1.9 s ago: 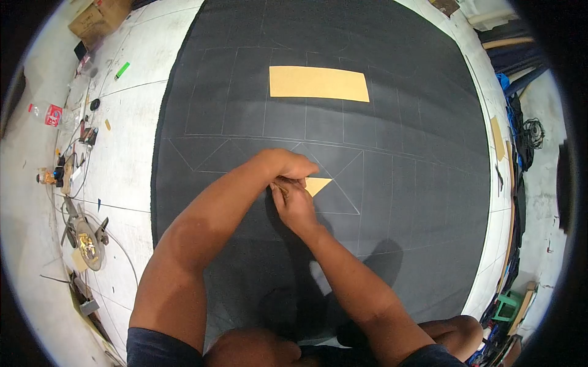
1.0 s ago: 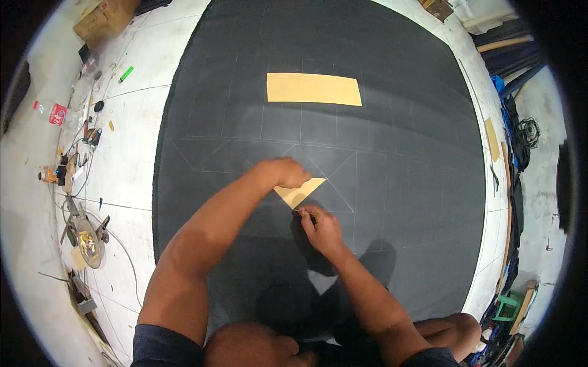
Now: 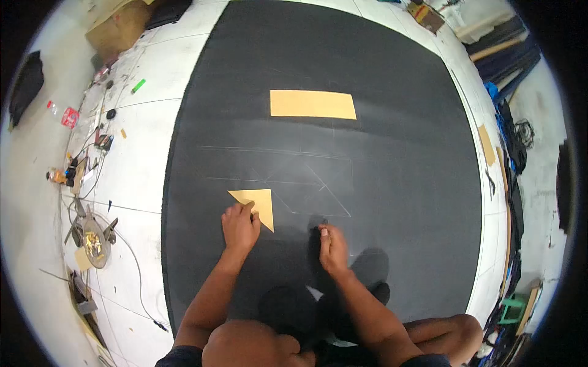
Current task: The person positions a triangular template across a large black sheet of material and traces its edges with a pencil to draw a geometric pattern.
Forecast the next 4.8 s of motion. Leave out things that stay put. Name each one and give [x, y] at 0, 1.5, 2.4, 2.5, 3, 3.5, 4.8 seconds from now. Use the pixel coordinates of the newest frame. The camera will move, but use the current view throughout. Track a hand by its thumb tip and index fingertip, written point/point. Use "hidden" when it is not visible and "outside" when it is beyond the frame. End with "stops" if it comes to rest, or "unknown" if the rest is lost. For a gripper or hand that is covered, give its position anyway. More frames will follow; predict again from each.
tan triangular cardboard template: [258, 204] [264, 199] [263, 198] [263, 198] [263, 198] [263, 198] [240, 207]
thin yellow pencil: [323, 228] [286, 226] [287, 225] [287, 225] [288, 225] [289, 221] [245, 193]
left hand: [256, 218]/[250, 207] [270, 211]/[268, 201] [270, 212]/[268, 200] [270, 212]/[268, 201] [271, 213]/[269, 202] [274, 213]/[269, 202] [277, 215]/[264, 195]
right hand: [324, 230]/[321, 226] [279, 238]/[282, 230] [278, 237]/[281, 230] [278, 237]/[281, 230] [279, 238]/[282, 230] [279, 238]/[281, 229] [243, 192]/[242, 190]

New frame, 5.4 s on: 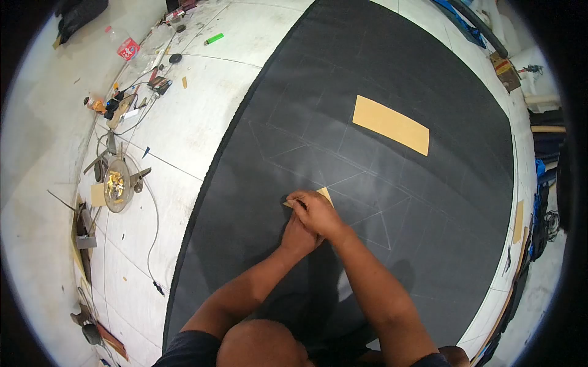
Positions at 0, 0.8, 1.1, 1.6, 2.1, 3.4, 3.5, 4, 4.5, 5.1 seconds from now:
tan triangular cardboard template: [322, 195] [317, 202] [318, 203] [327, 211] [328, 211] [325, 207] [324, 202] [277, 196] [286, 181] [291, 183]
thin yellow pencil: [298, 203] [345, 183] [369, 217] [304, 214] [302, 210] [312, 216] [329, 223] [347, 240] [320, 214] [318, 195]
left hand: [325, 230]/[321, 205] [327, 227]/[323, 209] [328, 223]/[321, 213] [338, 201]/[318, 205] [339, 200]/[320, 207] [326, 206]/[318, 201] [321, 208]/[318, 197] [275, 208]/[273, 191] [287, 195]/[278, 180] [283, 196]/[281, 182]
right hand: [293, 202]/[291, 197] [338, 182]/[338, 182] [367, 213]/[360, 214] [300, 216]/[299, 210] [295, 211]/[295, 206] [315, 219]/[315, 214] [327, 225]/[326, 218] [348, 244]/[345, 237] [310, 222]/[316, 215] [306, 212]/[312, 209]

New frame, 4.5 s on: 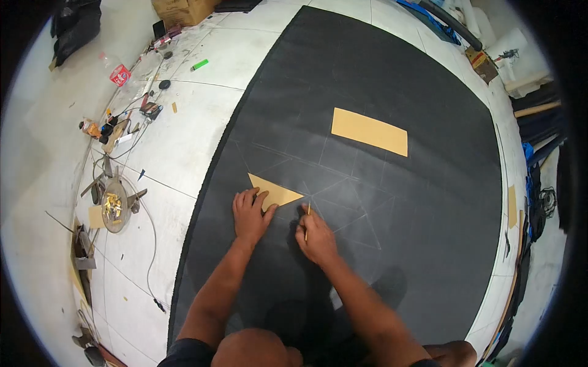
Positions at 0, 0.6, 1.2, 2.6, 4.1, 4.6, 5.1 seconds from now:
thin yellow pencil: [308, 220] [304, 203] [307, 201] [308, 201] [297, 194] [276, 202] [276, 205]
left hand: [275, 206]/[266, 193] [272, 207]/[269, 195] [273, 207]/[268, 194] [270, 204]/[266, 192] [301, 219]/[290, 197] [305, 223]/[297, 203] [305, 223]/[299, 203]
right hand: [299, 228]/[304, 222] [295, 220]/[300, 216] [295, 218]/[302, 214] [296, 219]/[303, 215] [290, 188]/[287, 179] [268, 203]/[268, 201] [269, 206]/[270, 204]

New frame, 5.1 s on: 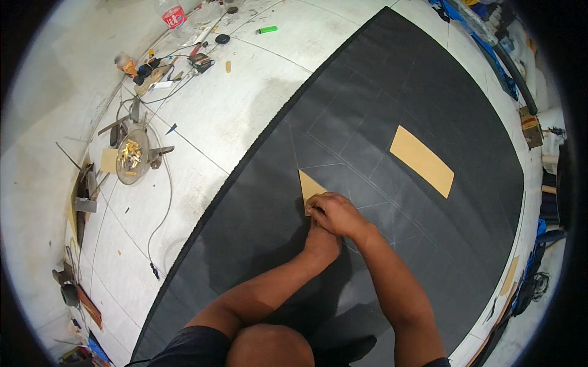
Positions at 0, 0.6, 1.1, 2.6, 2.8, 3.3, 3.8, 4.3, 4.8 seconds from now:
tan triangular cardboard template: [310, 189] [308, 197] [306, 189] [283, 182] [283, 182] [283, 182] [285, 191] [284, 187] [285, 186]
thin yellow pencil: [317, 210] [310, 171] [317, 203] [414, 219] [405, 221] [400, 269] [377, 263] hidden hidden
left hand: [336, 234]/[336, 211] [337, 230]/[331, 207] [337, 238]/[337, 214] [290, 248]/[292, 228] [259, 249]/[257, 227] [262, 216]/[259, 193] [268, 197]/[282, 186] [284, 208]/[288, 189] [286, 211]/[293, 190]
right hand: [310, 209]/[310, 206] [303, 168]/[304, 164] [312, 201]/[313, 196] [415, 226]/[408, 216] [407, 227]/[400, 220] [397, 275]/[398, 268] [373, 269]/[376, 261] [288, 239]/[299, 223] [285, 233]/[303, 213]

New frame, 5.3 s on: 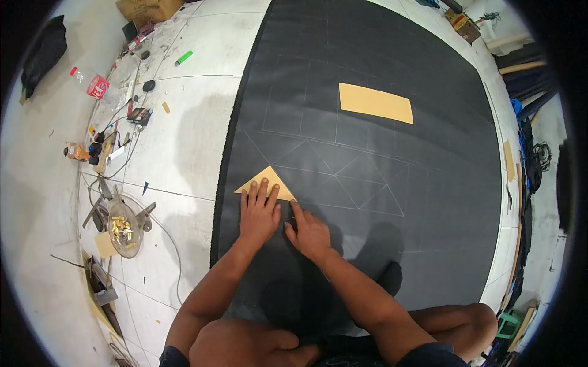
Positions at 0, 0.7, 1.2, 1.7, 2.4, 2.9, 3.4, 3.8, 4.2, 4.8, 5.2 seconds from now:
tan triangular cardboard template: [266, 185] [267, 185] [267, 185] [261, 178] [254, 186] [266, 183] [249, 188] [267, 184] [276, 183] [278, 189] [266, 188]
thin yellow pencil: hidden hidden hidden [245, 181] [256, 175] [279, 161] [249, 182] [296, 167] [270, 197] [250, 191] [280, 195]
left hand: [277, 207]/[275, 185] [278, 207]/[275, 185] [279, 206]/[275, 185] [284, 204]/[272, 180] [289, 209]/[275, 184] [290, 211]/[275, 185] [290, 210]/[277, 182] [285, 203]/[274, 184] [274, 179]/[270, 179] [274, 170]/[268, 180] [278, 170]/[268, 177]
right hand: [287, 225]/[294, 201] [287, 226]/[295, 201] [288, 224]/[295, 202] [243, 182]/[242, 180] [250, 179]/[251, 175] [276, 159]/[280, 159] [245, 181]/[248, 177] [289, 168]/[284, 169] [267, 199]/[267, 197] [242, 193]/[244, 189] [273, 198]/[274, 192]

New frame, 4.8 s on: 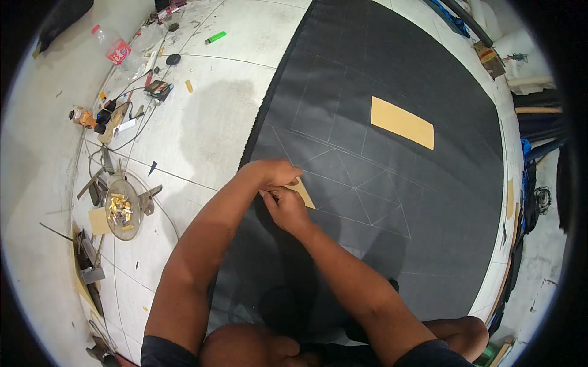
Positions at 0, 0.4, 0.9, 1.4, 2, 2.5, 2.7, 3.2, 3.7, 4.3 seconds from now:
tan triangular cardboard template: [298, 193] [287, 190] [290, 192] [292, 193] [298, 192] [295, 186] [270, 172] [275, 168] [273, 157] [270, 161]
thin yellow pencil: [270, 192] [300, 200] [316, 203] [331, 208] [269, 190] [344, 219] [340, 230] [345, 234] [355, 238] [348, 237]
left hand: [299, 174]/[288, 182] [305, 175]/[290, 179] [307, 177]/[292, 175] [306, 174]/[293, 184] [301, 172]/[291, 181] [287, 196]/[288, 183] [273, 188]/[261, 170] [265, 183]/[268, 171] [271, 176]/[270, 161] [259, 168]/[266, 152]
right hand: [263, 193]/[264, 188] [293, 203]/[295, 196] [309, 205]/[309, 200] [327, 210]/[328, 206] [262, 192]/[264, 189] [340, 219]/[338, 216] [338, 226]/[336, 223] [343, 234]/[340, 232] [354, 236]/[348, 232] [340, 240]/[341, 232]

